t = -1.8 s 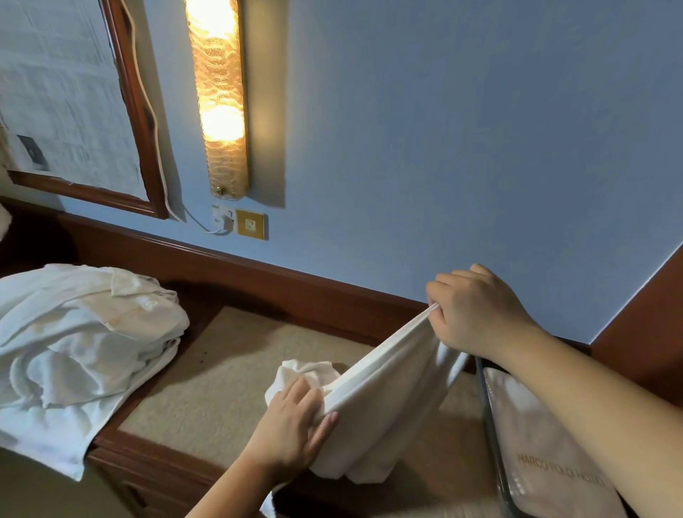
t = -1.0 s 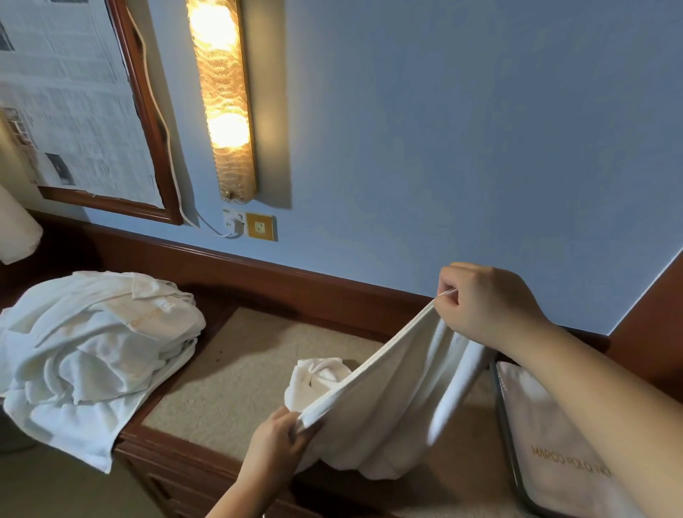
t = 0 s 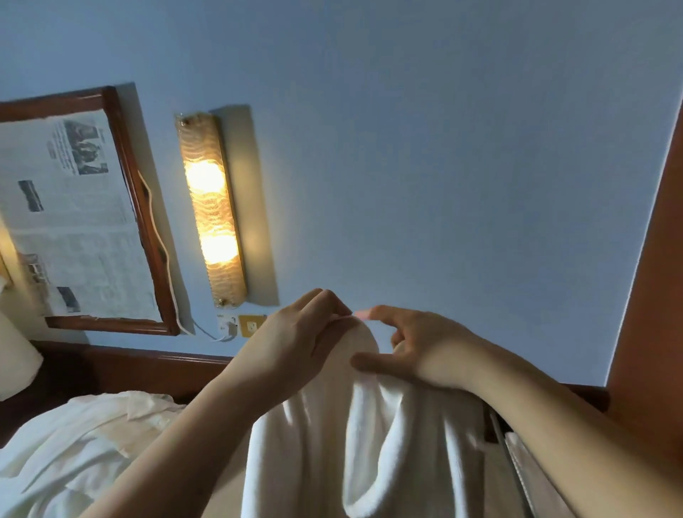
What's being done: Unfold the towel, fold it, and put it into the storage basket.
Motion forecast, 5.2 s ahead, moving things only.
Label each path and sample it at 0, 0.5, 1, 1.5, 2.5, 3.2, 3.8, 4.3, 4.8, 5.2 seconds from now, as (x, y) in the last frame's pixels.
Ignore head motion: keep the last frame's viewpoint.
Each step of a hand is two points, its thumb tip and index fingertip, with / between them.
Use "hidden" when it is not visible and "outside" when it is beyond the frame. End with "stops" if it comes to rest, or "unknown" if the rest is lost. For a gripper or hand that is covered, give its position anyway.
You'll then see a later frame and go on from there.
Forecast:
white towel with gold hotel lettering: (363, 433) (358, 471) outside outside outside outside outside outside (331, 517) (326, 509)
left hand: (348, 317)/(343, 315) (305, 378)/(285, 367) (267, 515)/(262, 490) outside outside (211, 496)/(207, 478) (251, 429)/(246, 433) (268, 417)/(266, 420) (279, 403)/(270, 408) (265, 413)/(253, 421)
right hand: (350, 359)/(353, 318) (363, 358)/(373, 359) (343, 453)/(350, 454) outside outside outside (416, 454)/(424, 461) (409, 432)/(423, 439) (416, 423)/(434, 432) (366, 443)/(383, 429)

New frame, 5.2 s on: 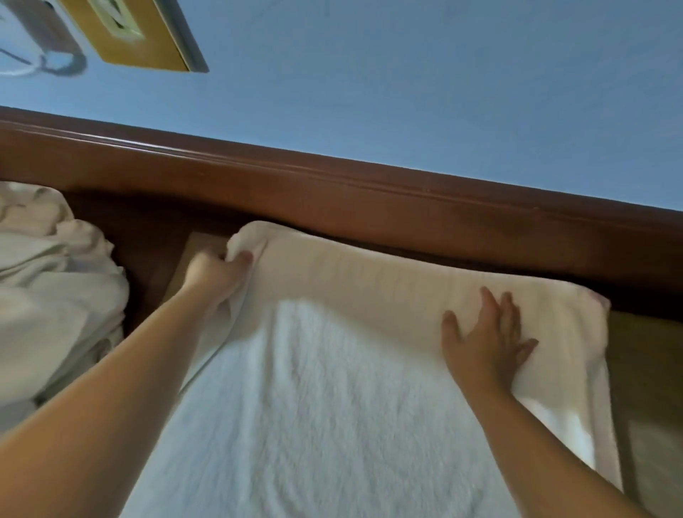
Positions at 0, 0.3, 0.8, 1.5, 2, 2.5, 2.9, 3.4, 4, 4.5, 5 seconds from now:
white towel with gold hotel lettering: (374, 395) (363, 395) (361, 415) (386, 440) (388, 441) (369, 442) (365, 466) (387, 490) (353, 481) (340, 463) (358, 467)
left hand: (246, 248)/(227, 254) (228, 232)/(219, 232) (408, 401)/(380, 358) (517, 487)/(455, 394) (517, 488)/(455, 394) (518, 503)/(458, 397) outside/(451, 510) outside (111, 461)/(116, 435) (195, 326)/(166, 305) (220, 265)/(223, 261)
right hand: (455, 317)/(490, 293) (447, 317)/(481, 296) (449, 320)/(472, 292) (611, 309)/(612, 316) (613, 307)/(616, 307) outside outside outside outside outside outside

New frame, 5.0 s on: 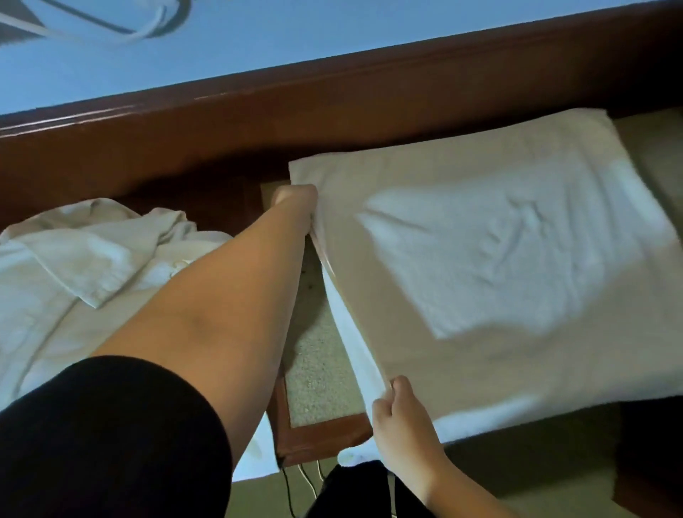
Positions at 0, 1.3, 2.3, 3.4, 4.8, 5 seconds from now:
white towel with gold hotel lettering: (496, 272) (536, 287) (536, 278) (532, 273) (563, 280) (562, 279)
left hand: (311, 189)/(303, 194) (463, 191)/(485, 189) (497, 113)/(495, 121) (532, 193)/(529, 190) (651, 231)/outside (659, 245)/outside
right hand: (385, 399)/(386, 404) (579, 421)/(581, 433) (628, 433)/(628, 437) (641, 430)/(638, 434) outside outside

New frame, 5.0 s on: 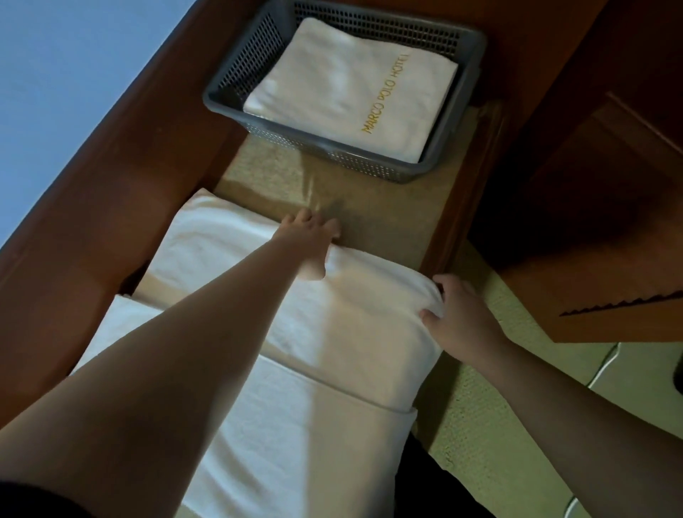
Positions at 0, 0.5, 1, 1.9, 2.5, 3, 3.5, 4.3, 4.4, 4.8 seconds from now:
white towel with gold hotel lettering: (288, 363) (273, 372) (238, 433) (242, 452) (243, 452) (239, 434) (236, 441) (224, 476) (234, 473) (251, 468)
left hand: (316, 266)/(332, 234) (247, 259)/(252, 233) (121, 322)/(150, 296) (126, 403)/(125, 409) (102, 407)/(99, 394) (126, 389)/(126, 387) (141, 405)/(137, 420) outside outside outside
right hand: (420, 310)/(433, 279) (421, 360)/(424, 341) (411, 450)/(417, 453) outside outside outside outside outside/(386, 511) (396, 513)/(391, 469) (392, 474)/(381, 430)

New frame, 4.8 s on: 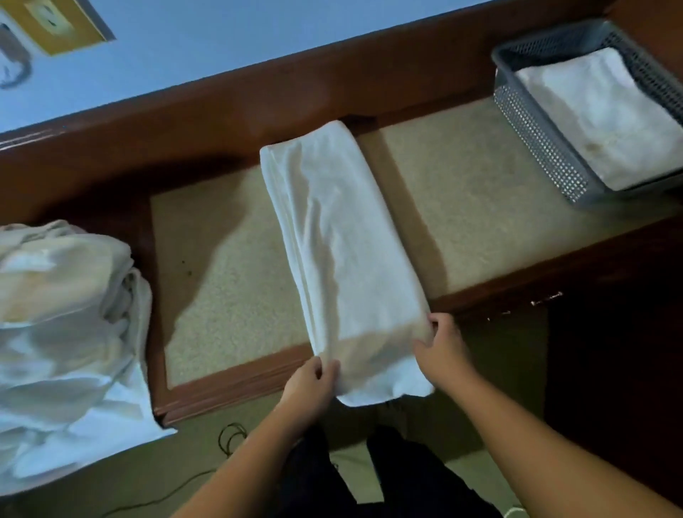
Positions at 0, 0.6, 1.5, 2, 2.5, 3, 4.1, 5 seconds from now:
white towel with gold hotel lettering: (347, 262) (351, 269) (353, 273) (365, 289) (368, 213) (327, 173) (320, 181) (321, 182)
left hand: (337, 360)/(336, 375) (335, 401)/(329, 411) (364, 381)/(353, 386) (340, 409)/(320, 402) (336, 264)/(329, 268) (268, 132)/(256, 132) (316, 154)/(301, 139) (322, 199)/(303, 178)
right hand: (417, 342)/(428, 318) (421, 346)/(433, 323) (425, 354)/(433, 355) (453, 361)/(448, 339) (450, 221)/(429, 226) (359, 95)/(360, 93) (324, 161)/(321, 142) (334, 198)/(333, 171)

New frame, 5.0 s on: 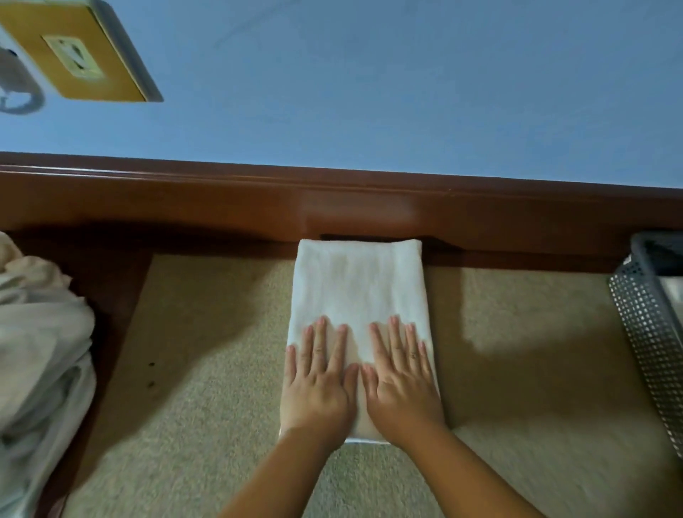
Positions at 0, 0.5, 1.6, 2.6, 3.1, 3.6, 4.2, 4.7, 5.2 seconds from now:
white towel with gold hotel lettering: (360, 333) (361, 338) outside (398, 405) (401, 403) (540, 481) outside outside outside
left hand: (353, 361)/(338, 322) (334, 436)/(335, 370) outside/(407, 489) (336, 398)/(322, 399) (342, 379)/(328, 392) (448, 398)/(445, 424) outside outside outside
right hand: (369, 361)/(379, 321) (404, 441)/(387, 377) outside (458, 401)/(465, 393) (463, 380)/(471, 392) (638, 406)/(610, 433) outside outside outside

